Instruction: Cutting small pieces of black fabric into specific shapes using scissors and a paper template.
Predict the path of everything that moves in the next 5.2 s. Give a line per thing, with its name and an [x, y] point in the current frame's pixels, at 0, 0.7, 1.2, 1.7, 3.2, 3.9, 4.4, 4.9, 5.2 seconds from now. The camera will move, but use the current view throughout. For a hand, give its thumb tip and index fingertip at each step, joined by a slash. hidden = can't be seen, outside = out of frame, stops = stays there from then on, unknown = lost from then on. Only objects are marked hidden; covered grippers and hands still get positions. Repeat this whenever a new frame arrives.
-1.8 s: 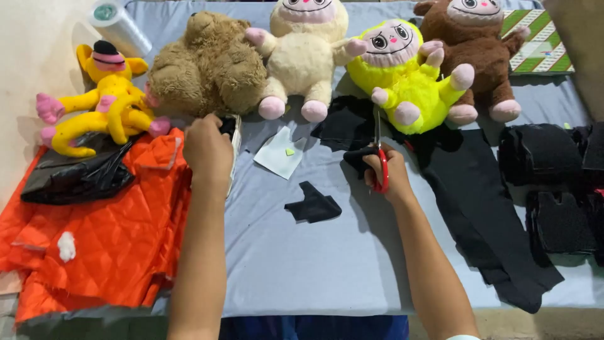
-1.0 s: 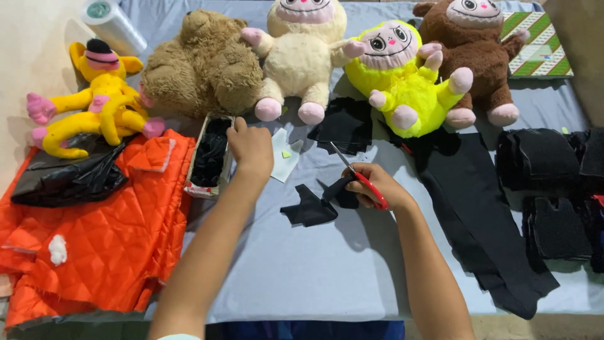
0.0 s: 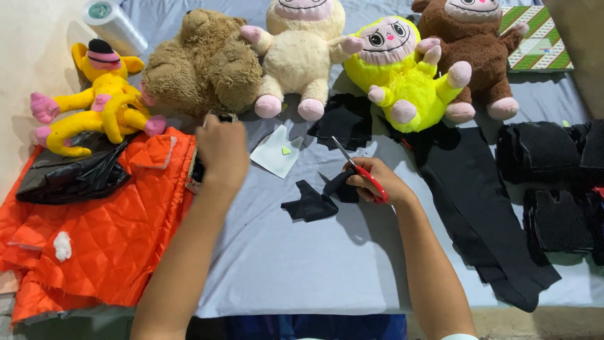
red-handled scissors: [359, 169] [365, 169] [331, 181] [334, 203] [335, 198] [335, 198] [334, 198] [395, 172] [395, 172]
small black fabric cutout: [341, 187] [335, 180] [290, 156] [311, 160] [343, 162] [336, 122] [343, 121] stops
rectangular black fabric strip: [310, 203] [310, 203] [310, 203] [310, 203] [310, 203] [310, 203] [310, 203] [313, 195] [326, 176]
left hand: [229, 141]/[237, 145] [343, 188]/[348, 184] [298, 147]/[304, 148] [317, 161]/[322, 132] [323, 156]/[331, 150] [296, 142]/[300, 132] [315, 164]/[318, 157] [321, 174]/[321, 182] [310, 152]/[317, 162]
right hand: [347, 182]/[341, 176] [346, 175]/[347, 161] [335, 189]/[335, 175] [335, 205]/[328, 189] [360, 151]/[358, 143] [355, 109]/[356, 90] [338, 196]/[342, 186] [342, 180]/[344, 159] [334, 174]/[329, 174]

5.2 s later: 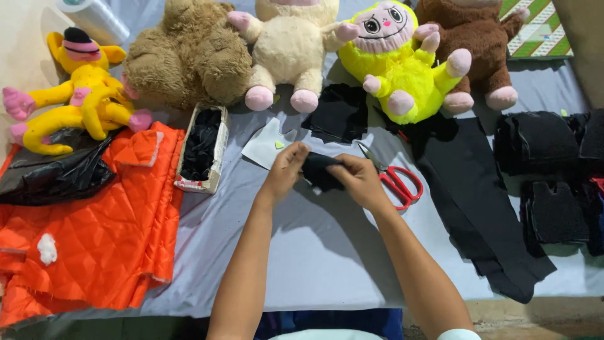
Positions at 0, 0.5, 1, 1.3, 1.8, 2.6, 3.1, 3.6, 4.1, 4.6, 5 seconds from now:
rectangular black fabric strip: [322, 171] [334, 161] [325, 180] [321, 188] [321, 198] [318, 205] [323, 192] [333, 254] [315, 212] [310, 200] [313, 197]
left hand: [305, 146]/[312, 156] [323, 161]/[313, 137] [309, 190]/[322, 173] [307, 192]/[323, 175] [320, 181]/[330, 172] [304, 167]/[312, 148] [318, 169]/[327, 155] [318, 206]/[329, 194] [312, 171]/[312, 171] [311, 163]/[313, 162] [274, 139]/[267, 132]
right hand: [329, 168]/[325, 169] [336, 154]/[333, 151] [335, 191]/[341, 162] [349, 157]/[349, 147] [335, 185]/[330, 181] [346, 194]/[332, 184] [335, 185]/[336, 181] [340, 225]/[337, 216] [340, 183]/[340, 183] [341, 173]/[339, 168] [360, 139]/[361, 138]

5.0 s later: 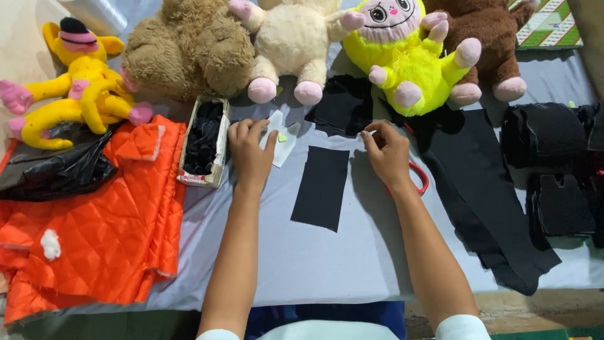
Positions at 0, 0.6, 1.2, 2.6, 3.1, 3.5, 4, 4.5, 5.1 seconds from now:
white paper template: [279, 140] [276, 143] [325, 167] [322, 191] stops
small yellow-green chalk: [282, 137] [285, 142] [335, 166] [359, 146] [366, 139] [365, 138] [365, 138] [364, 138] [354, 159]
left hand: [276, 133]/[269, 126] [259, 127]/[261, 121] [311, 153]/[309, 143] [311, 193]/[316, 164] [308, 198]/[313, 168] [310, 199]/[313, 168] [303, 176]/[306, 157] [331, 202]/[337, 185] [340, 199]/[336, 187]
right hand: [363, 133]/[364, 131] [359, 136]/[359, 136] [338, 164]/[339, 146] [359, 146]/[359, 143] [371, 137]/[370, 137] [370, 138]/[370, 139] [369, 139]/[369, 139] [369, 139]/[368, 140] [356, 158]/[357, 159]

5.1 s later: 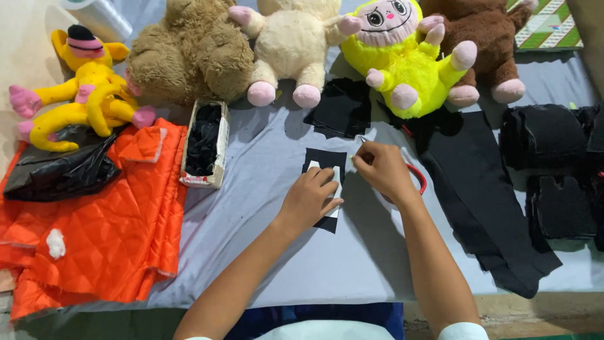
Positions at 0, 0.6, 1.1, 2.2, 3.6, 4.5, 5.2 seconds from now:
small yellow-green chalk: [353, 160] [343, 182] [341, 177] [340, 164] hidden hidden hidden
left hand: [339, 199]/[335, 188] [336, 191]/[334, 189] [335, 193]/[333, 190] [336, 191]/[338, 182] [331, 197]/[334, 196] [330, 197]/[329, 208] [327, 207]/[325, 206]
right hand: [355, 159]/[356, 160] [345, 181]/[350, 187] [342, 172]/[347, 180] [346, 165]/[344, 163] [338, 163]/[331, 160] [324, 170]/[323, 169] [321, 154]/[320, 152]

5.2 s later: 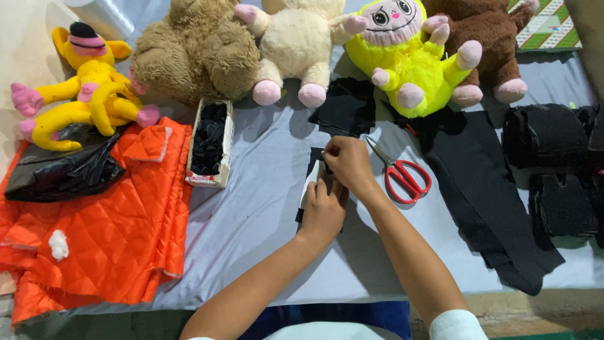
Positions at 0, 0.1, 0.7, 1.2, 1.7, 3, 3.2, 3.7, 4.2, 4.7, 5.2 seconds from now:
left hand: [332, 207]/[330, 205] [340, 199]/[337, 190] [334, 204]/[327, 199] [337, 197]/[335, 189] [337, 209]/[332, 201] [343, 201]/[338, 204] [341, 201]/[338, 205] [337, 194]/[342, 187] [311, 183]/[331, 186] [306, 186]/[333, 189] [318, 185]/[338, 190]
right hand: [326, 153]/[325, 152] [336, 149]/[333, 147] [328, 163]/[328, 163] [331, 165]/[330, 165] [331, 171]/[327, 170] [352, 158]/[341, 161] [345, 169]/[337, 172] [371, 157]/[363, 154] [356, 212]/[347, 206] [309, 212]/[311, 218] [320, 217]/[320, 220]

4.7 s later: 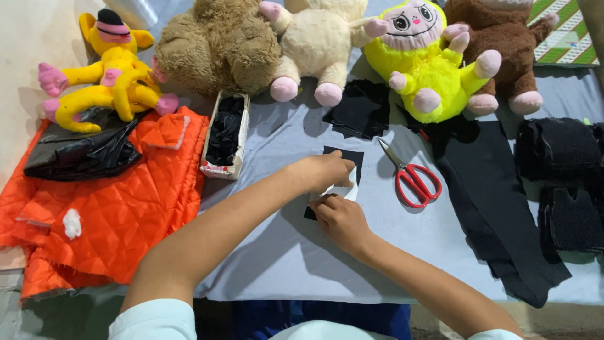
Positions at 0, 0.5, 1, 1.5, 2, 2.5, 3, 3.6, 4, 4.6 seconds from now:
left hand: [316, 182]/[342, 187] [327, 182]/[347, 188] [327, 186]/[343, 189] [322, 191]/[342, 188] [349, 204]/[345, 186] [346, 207]/[348, 187] [356, 210]/[347, 179] [353, 210]/[346, 198] [355, 203]/[345, 204] [353, 207]/[345, 200]
right hand: [317, 208]/[318, 214] [327, 214]/[327, 217] [360, 223]/[357, 222] [374, 233]/[357, 218] [374, 234]/[362, 224] [361, 168]/[355, 163] [327, 173]/[322, 175] [331, 163]/[325, 166] [336, 151]/[331, 152] [328, 155]/[323, 155]

